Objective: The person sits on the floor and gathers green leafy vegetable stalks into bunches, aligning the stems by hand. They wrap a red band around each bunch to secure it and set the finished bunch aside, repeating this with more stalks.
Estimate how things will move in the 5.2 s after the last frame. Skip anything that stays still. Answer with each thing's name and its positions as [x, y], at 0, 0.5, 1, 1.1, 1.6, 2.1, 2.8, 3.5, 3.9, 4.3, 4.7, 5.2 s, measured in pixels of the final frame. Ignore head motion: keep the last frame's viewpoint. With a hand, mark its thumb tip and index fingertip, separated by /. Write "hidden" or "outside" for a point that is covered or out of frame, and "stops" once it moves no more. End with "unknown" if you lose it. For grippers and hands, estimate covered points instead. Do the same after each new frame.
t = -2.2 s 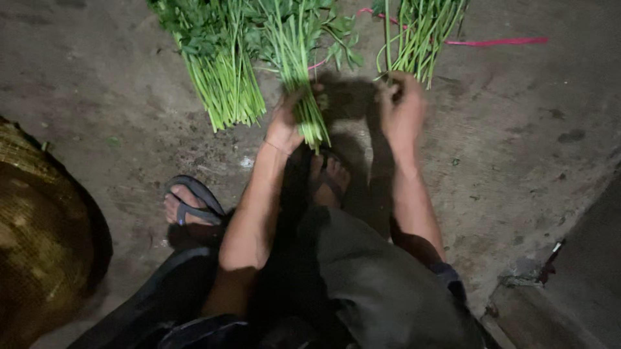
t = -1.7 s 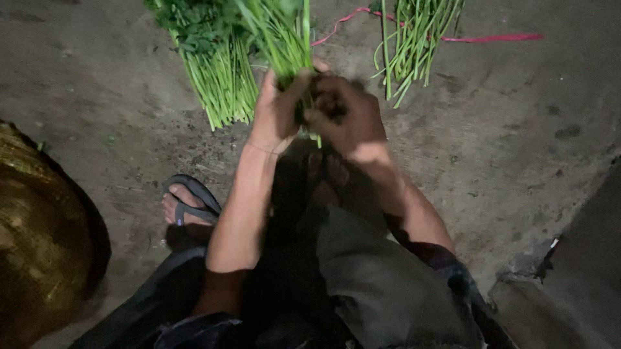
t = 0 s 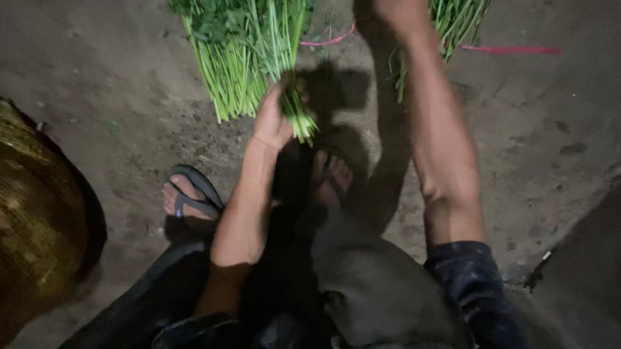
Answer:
bunch of leafy green stalks: [284, 56] [258, 35] [258, 29] [252, 22] [243, 25] [233, 25] [242, 46] [262, 65] [263, 65] [273, 73] [289, 82] [282, 87]
left hand: [287, 73]/[298, 70] [264, 47]/[276, 49] [247, 31]/[281, 24] [244, 17]/[266, 13] [246, 27]/[270, 19] [239, 30]/[260, 24] [249, 47]/[280, 42] [275, 72]/[281, 63] [263, 63]/[281, 61] [283, 70]/[298, 63] [303, 93]/[312, 89] [294, 92]/[301, 84]

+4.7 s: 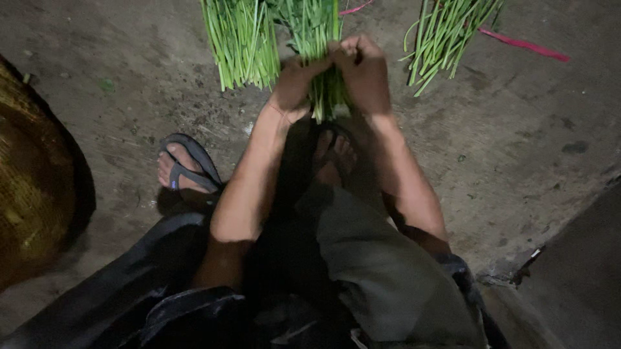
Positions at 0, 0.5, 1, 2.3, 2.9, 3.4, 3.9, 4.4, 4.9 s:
bunch of leafy green stalks: [316, 41] [307, 47] [310, 35] [286, 29] [292, 23] [279, 21] [277, 13] outside outside
left hand: [333, 53]/[342, 50] [320, 54]/[328, 46] [328, 35]/[332, 30] [306, 30]/[312, 22] [302, 20]/[314, 18] [290, 24]/[296, 21] [288, 17]/[302, 11] [289, 37]/[305, 34] [307, 53]/[308, 55]

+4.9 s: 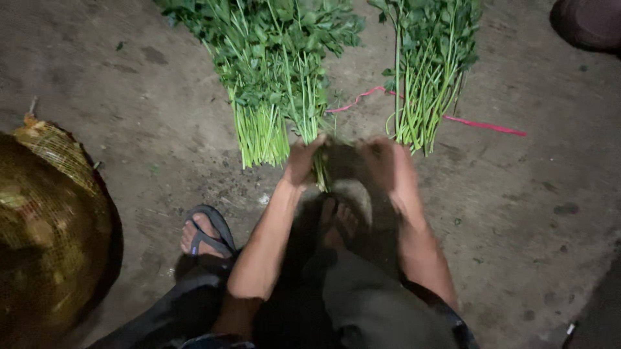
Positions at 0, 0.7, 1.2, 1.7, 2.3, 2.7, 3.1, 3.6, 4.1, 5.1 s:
bunch of leafy green stalks: [303, 97] [291, 116] [299, 115] [301, 114] [298, 116] [295, 117] [300, 121] stops
left hand: [322, 138]/[323, 139] [300, 139]/[307, 141] [303, 134]/[318, 129] [320, 137]/[322, 127] [311, 139]/[312, 132] [297, 129]/[306, 133] [300, 126]/[321, 123] [319, 146]/[324, 130] [308, 138]/[326, 129] [320, 130]/[323, 137]
right hand: [364, 148]/[365, 150] [552, 73]/[549, 89] [360, 145]/[368, 139] [329, 151]/[331, 149] [418, 106]/[415, 108] [542, 75]/[573, 63] [335, 154]/[341, 139] [370, 127]/[366, 126] [474, 109]/[524, 98] [291, 187]/[318, 156]

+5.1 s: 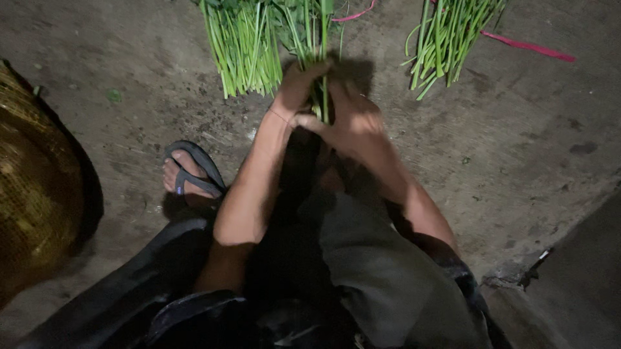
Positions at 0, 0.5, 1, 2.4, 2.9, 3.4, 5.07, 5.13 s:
left hand: [334, 53]/[337, 62] [325, 66]/[348, 44] [329, 58]/[348, 60] [329, 68]/[333, 67] [308, 63]/[310, 71] [313, 50]/[333, 55] [322, 53]/[328, 45] [323, 52]/[328, 45]
right hand: [300, 122]/[330, 86] [316, 117]/[333, 74] [337, 88]/[337, 84] [427, 65]/[418, 83] outside outside unknown

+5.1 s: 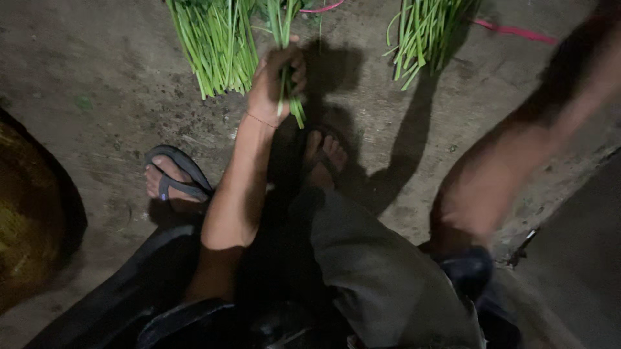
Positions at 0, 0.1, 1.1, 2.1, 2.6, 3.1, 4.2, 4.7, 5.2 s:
bunch of leafy green stalks: [283, 41] [284, 42] [312, 54] [312, 48] [298, 51] [297, 52] [298, 52] [297, 52] hidden
left hand: [290, 46]/[295, 38] [291, 45]/[296, 38] [326, 56]/[335, 48] [322, 50]/[339, 41] [312, 51]/[326, 54] [306, 49]/[319, 49] [299, 40]/[323, 27] [297, 42]/[320, 28] [305, 41]/[324, 28]

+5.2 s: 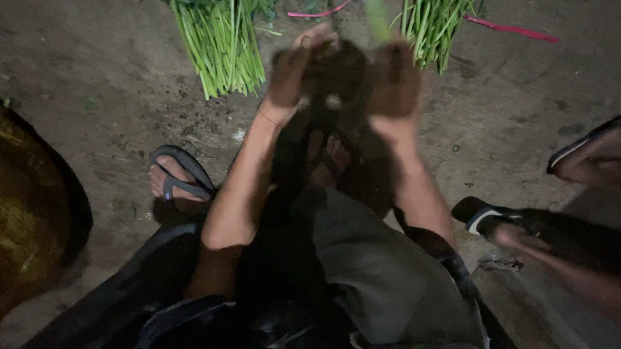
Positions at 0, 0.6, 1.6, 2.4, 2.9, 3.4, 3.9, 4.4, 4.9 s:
large bunch of leafy green stalks: [221, 41] [215, 29] [223, 44] [228, 20] [202, 7] outside outside outside outside
left hand: [308, 41]/[327, 28] [229, 34]/[211, 21] [208, 27]/[168, 13] outside/[208, 3] outside outside [159, 16]/[149, 15] [194, 5]/outside [209, 7]/[195, 14]
right hand: [377, 97]/[387, 47] [439, 16]/[450, 7] [242, 54]/[256, 28] [214, 16]/outside outside outside [233, 23]/[248, 16] [232, 22]/[235, 20] [375, 53]/[369, 49]

